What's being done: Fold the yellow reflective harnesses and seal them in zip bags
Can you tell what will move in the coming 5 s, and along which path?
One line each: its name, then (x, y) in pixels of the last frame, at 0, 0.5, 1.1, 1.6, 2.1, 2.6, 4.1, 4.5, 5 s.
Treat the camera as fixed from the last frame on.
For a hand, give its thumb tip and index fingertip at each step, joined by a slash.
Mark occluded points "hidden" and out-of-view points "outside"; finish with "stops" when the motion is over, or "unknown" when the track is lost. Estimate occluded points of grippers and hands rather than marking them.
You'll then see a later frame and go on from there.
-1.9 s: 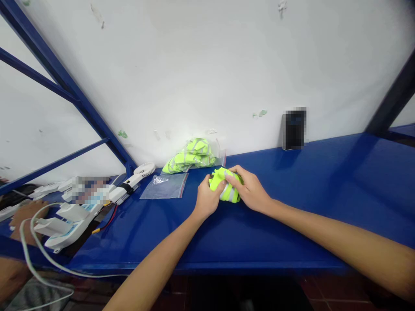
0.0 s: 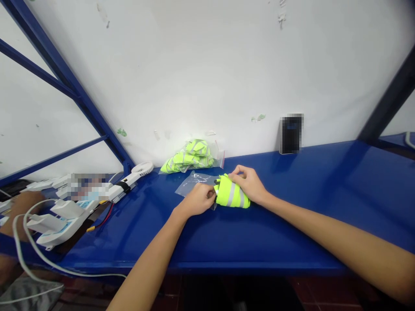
folded yellow reflective harness: (231, 192) (231, 193) (231, 190) (231, 192) (226, 188) (219, 185) (205, 187) (204, 191) (201, 192)
clear zip bag with red seal: (196, 186) (196, 178) (193, 185) (197, 184) (199, 184) (199, 182) (206, 187) (207, 192) (206, 191)
left hand: (212, 196)/(212, 202) (214, 185)/(215, 190) (220, 190)/(221, 191) (230, 208)/(227, 172) (235, 208)/(224, 169) (226, 202)/(223, 170) (201, 180)/(203, 173) (207, 184)/(211, 179) (177, 169)/(189, 170)
right hand: (229, 175)/(234, 180) (227, 178)/(232, 180) (227, 177)/(231, 178) (233, 175)/(233, 180) (227, 177)/(220, 173) (222, 188)/(218, 170) (219, 200)/(214, 189) (218, 214)/(208, 191) (228, 198)/(211, 192)

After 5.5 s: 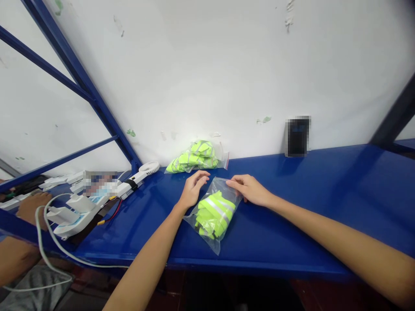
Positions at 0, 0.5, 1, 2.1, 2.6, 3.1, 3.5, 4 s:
clear zip bag with red seal: (214, 214) (214, 213) (216, 219) stops
left hand: (206, 177)/(210, 176) (218, 190)/(218, 188) (223, 187)/(222, 188) (223, 186)/(223, 189) (225, 189)/(224, 191) (213, 183)/(212, 188) (213, 184)/(213, 189) (215, 183)/(218, 181)
right hand: (227, 182)/(230, 191) (229, 190)/(230, 189) (225, 191)/(225, 193) (223, 192)/(225, 192) (222, 191)/(227, 193) (229, 190)/(239, 196) (236, 193)/(248, 200) (238, 192)/(235, 191)

